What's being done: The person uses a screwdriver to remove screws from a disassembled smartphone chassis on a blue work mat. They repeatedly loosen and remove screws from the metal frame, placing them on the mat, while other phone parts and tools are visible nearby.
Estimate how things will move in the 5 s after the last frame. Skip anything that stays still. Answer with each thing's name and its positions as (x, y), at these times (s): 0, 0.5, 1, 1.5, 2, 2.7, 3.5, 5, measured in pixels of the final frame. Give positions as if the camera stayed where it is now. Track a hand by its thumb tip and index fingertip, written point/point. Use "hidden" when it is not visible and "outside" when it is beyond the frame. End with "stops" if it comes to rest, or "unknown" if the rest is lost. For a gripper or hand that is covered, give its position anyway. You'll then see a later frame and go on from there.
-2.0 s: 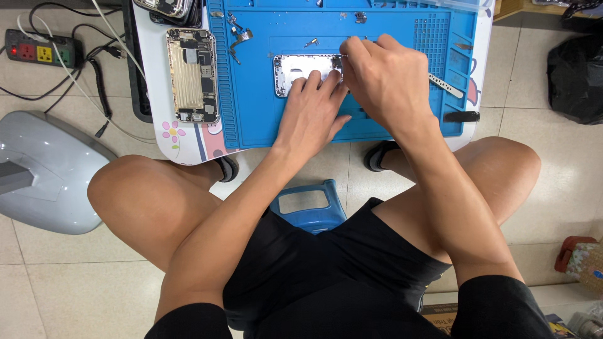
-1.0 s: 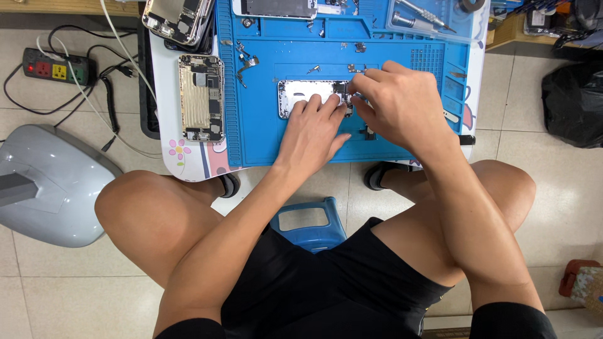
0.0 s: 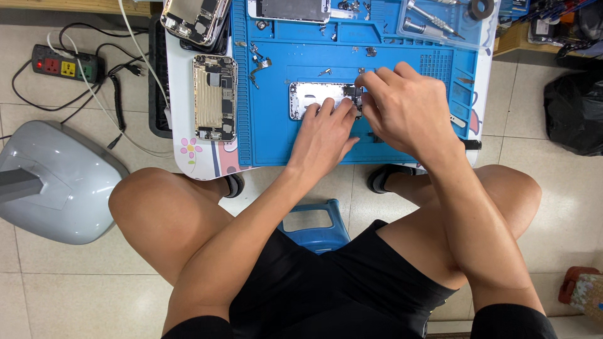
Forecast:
right hand: (366, 90)/(369, 95) (377, 87)/(372, 85) (368, 92)/(376, 88) (372, 94)/(372, 86) (377, 89)/(380, 85) (376, 90)/(378, 86) stops

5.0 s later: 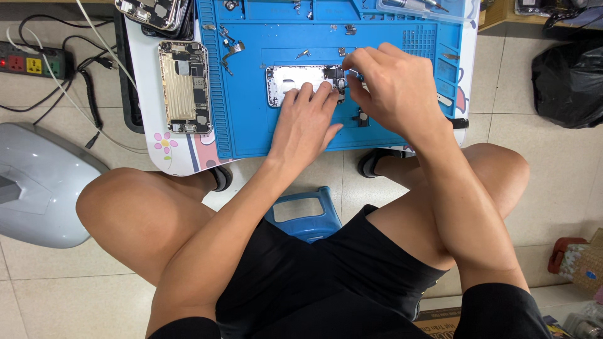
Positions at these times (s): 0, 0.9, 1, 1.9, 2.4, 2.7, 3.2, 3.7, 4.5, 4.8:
left hand: (341, 125)/(332, 92) (339, 126)/(330, 91) (339, 125)/(328, 93) (338, 126)/(329, 91) (338, 126)/(329, 92) (339, 126)/(331, 91) (338, 126)/(327, 96) (337, 124)/(324, 99) outside outside
right hand: (353, 71)/(352, 64) (333, 72)/(353, 78) (338, 73)/(343, 71) (347, 74)/(343, 75) (336, 68)/(353, 72) (344, 72)/(344, 66) (341, 78)/(350, 79) (349, 72)/(357, 79) (361, 78)/(354, 71) (356, 86)/(350, 61)

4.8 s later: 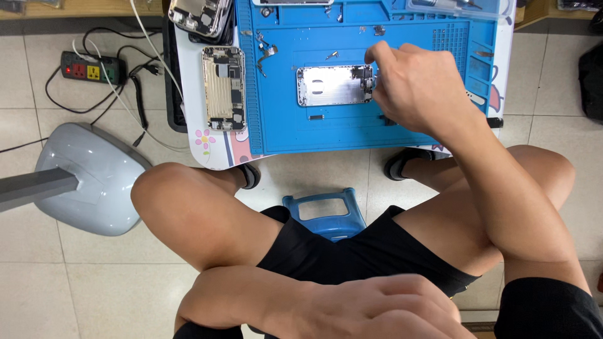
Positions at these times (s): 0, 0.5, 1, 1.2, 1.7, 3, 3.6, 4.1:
left hand: outside outside outside/(505, 326) (400, 128)/(379, 138) (357, 117)/(357, 92) (361, 124)/(355, 91) (363, 123)/(356, 92) (364, 125)/(358, 98)
right hand: (379, 80)/(374, 56) (382, 79)/(379, 65) (384, 73)/(383, 66) (388, 78)/(383, 67) (375, 73)/(388, 75) (380, 73)/(391, 82) (373, 69)/(390, 73) (384, 68)/(388, 66)

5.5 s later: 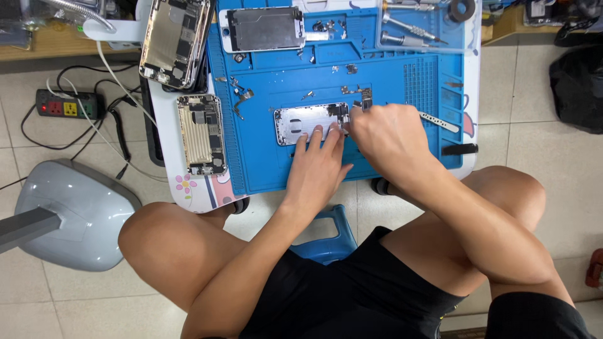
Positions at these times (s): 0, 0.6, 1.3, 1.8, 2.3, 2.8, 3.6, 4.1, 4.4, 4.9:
light blue precision screwdriver: hidden hidden hidden hidden (356, 113) (360, 118) (397, 107) (406, 121) (424, 117) (449, 101)
left hand: (350, 162)/(340, 131) (349, 160)/(340, 130) (347, 160)/(340, 129) (349, 160)/(341, 130) (348, 159)/(340, 129) (350, 157)/(340, 127) (353, 155)/(342, 126) (356, 151)/(345, 122) (356, 152)/(346, 121) (342, 145)/(335, 125)
right hand: (364, 116)/(364, 115) (358, 112)/(363, 109) (349, 108)/(356, 114) (355, 113)/(354, 114) (361, 110)/(363, 109) (369, 118)/(354, 108) (381, 99)/(380, 85) (392, 111)/(391, 97) (404, 108)/(409, 92) (429, 100)/(440, 97)

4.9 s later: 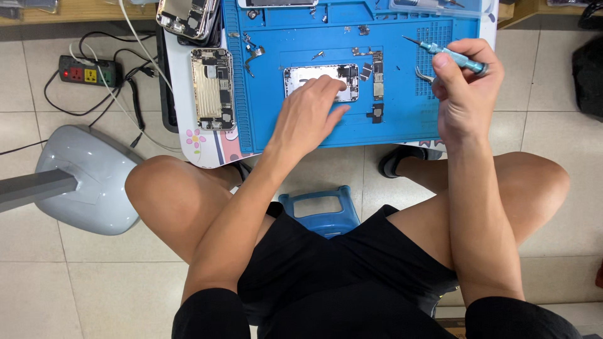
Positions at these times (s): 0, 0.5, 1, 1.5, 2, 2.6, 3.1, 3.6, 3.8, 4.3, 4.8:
light blue precision screwdriver: (454, 57) (440, 76) (423, 88) (426, 85) (420, 82) (421, 68) (415, 69) (407, 79) stops
left hand: (347, 107)/(341, 86) (301, 99)/(294, 105) (330, 119)/(330, 122) (325, 118)/(327, 124) (337, 114)/(336, 116) (343, 76)/(354, 74) (343, 76)/(351, 75) stops
right hand: (434, 56)/(446, 54) (457, 63)/(428, 70) (422, 73)/(404, 80) (421, 73)/(402, 79) (419, 66)/(401, 68) (406, 59)/(403, 62) (388, 59)/(387, 64) (370, 69)/(374, 71) stops

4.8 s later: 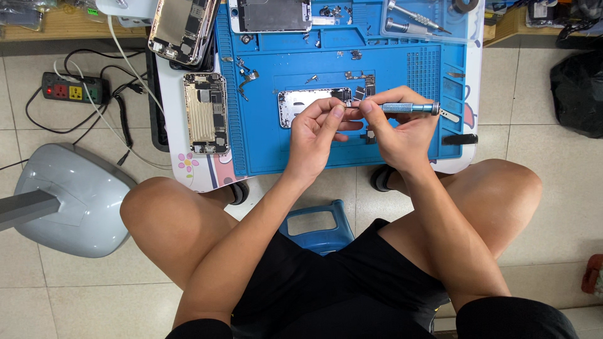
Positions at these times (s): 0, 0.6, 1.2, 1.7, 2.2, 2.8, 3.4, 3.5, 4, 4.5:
light blue precision screwdriver: (399, 108) (405, 103) (391, 97) (380, 96) (371, 97) (368, 100) (365, 98) (364, 97) (367, 86) hidden
left hand: (341, 109)/(347, 105) (346, 112)/(351, 98) (347, 133)/(342, 117) (352, 136)/(340, 109) (352, 137)/(338, 113) stops
right hand: (364, 99)/(367, 99) (367, 96)/(368, 97) (373, 85)/(369, 92) (363, 92)/(365, 96) (353, 96)/(357, 100) (350, 98)/(356, 102) (350, 98)/(354, 102) (350, 97)/(355, 101) (349, 97)/(362, 75) (350, 89)/(348, 84)

